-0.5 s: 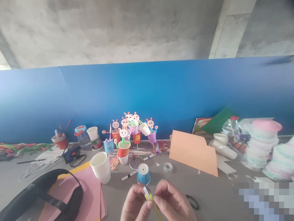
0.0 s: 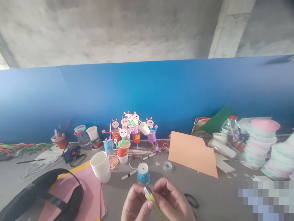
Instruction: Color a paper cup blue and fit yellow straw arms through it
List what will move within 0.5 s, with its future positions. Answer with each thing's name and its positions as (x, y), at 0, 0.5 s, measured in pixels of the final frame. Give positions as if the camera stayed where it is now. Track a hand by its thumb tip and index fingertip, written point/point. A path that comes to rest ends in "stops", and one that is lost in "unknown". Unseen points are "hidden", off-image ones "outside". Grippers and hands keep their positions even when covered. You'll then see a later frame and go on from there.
right hand: (153, 190)/(156, 196) (153, 193)/(146, 195)

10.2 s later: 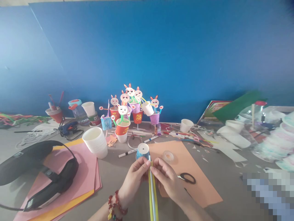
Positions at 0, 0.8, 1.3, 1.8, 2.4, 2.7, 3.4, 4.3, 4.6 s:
bundle of yellow and pale blue straws: (152, 184) (161, 175) (163, 170) (166, 167) (164, 166) (163, 166) (161, 167) stops
left hand: (150, 161)/(149, 170) (161, 175)/(155, 177) (160, 174)/(160, 179) (152, 168)/(153, 165) (153, 167)/(157, 172) (152, 165)/(156, 171) (154, 170)/(155, 171) (155, 170)/(152, 170) (154, 170)/(152, 171)
right hand: (151, 166)/(155, 174) (157, 161)/(159, 169) (162, 155)/(166, 162) (163, 154)/(166, 161) (161, 157)/(163, 164) (160, 157)/(161, 165) (159, 160)/(160, 168) (158, 160)/(158, 167) (157, 160)/(157, 167)

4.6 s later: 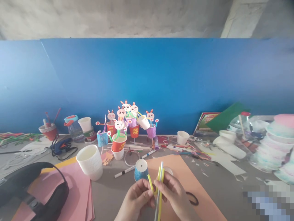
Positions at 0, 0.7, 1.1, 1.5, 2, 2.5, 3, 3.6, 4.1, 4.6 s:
bundle of yellow and pale blue straws: (159, 189) (159, 190) (159, 190) (159, 190) (159, 190) (158, 193) (158, 192) (161, 195) stops
left hand: (152, 191)/(150, 192) (153, 192)/(151, 193) (152, 190)/(151, 192) (154, 192)/(151, 194) (154, 190)/(150, 194) (150, 186)/(150, 189) (151, 188)/(152, 191) (151, 189)/(150, 194) (149, 191)/(150, 192) (154, 195)/(153, 199)
right hand: (155, 179)/(156, 187) (154, 181)/(154, 187) (154, 180)/(156, 188) (154, 179)/(156, 188) (155, 180)/(157, 188) (157, 182)/(157, 188) (154, 186)/(154, 189) (156, 189)/(158, 194) (155, 192)/(155, 195) (155, 194)/(157, 193)

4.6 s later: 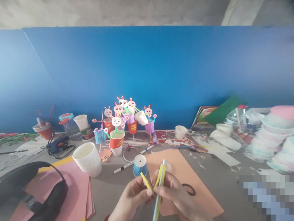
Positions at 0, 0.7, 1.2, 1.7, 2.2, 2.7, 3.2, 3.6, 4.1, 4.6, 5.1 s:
bundle of yellow and pale blue straws: (158, 187) (157, 185) (154, 183) (153, 182) (153, 182) (152, 182) (145, 178) stops
left hand: (152, 189)/(152, 192) (154, 189)/(153, 194) (154, 194)/(155, 196) (154, 188)/(156, 188) (154, 189)/(159, 182) (157, 194)/(164, 190) (147, 180)/(150, 181) (147, 179)/(150, 176) (145, 176)/(148, 177) stops
right hand: (154, 188)/(155, 187) (154, 190)/(154, 184) (154, 183)/(156, 186) (153, 180)/(156, 185) (152, 181)/(156, 183) (151, 184)/(158, 182) (150, 179)/(152, 183) (147, 184)/(152, 190) (148, 185)/(156, 193) (151, 186)/(150, 188) (152, 185)/(147, 184)

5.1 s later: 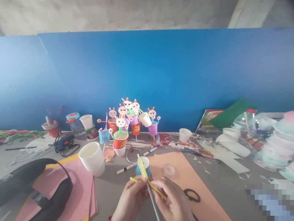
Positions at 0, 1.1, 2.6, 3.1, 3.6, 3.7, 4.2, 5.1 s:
bundle of yellow and pale blue straws: (147, 181) (147, 182) (150, 183) (151, 188) (150, 183) stops
left hand: (148, 177)/(151, 181) (150, 179)/(152, 185) (151, 184)/(155, 189) (155, 187)/(159, 193) (152, 183)/(156, 188) (149, 182)/(154, 186) (149, 180)/(153, 187) (150, 184)/(153, 190)
right hand: (155, 188)/(150, 187) (159, 187)/(151, 190) (154, 188)/(156, 189) (158, 194)/(160, 195) (156, 187)/(159, 193) (156, 186)/(159, 192) (155, 190)/(151, 191) (155, 190)/(153, 193)

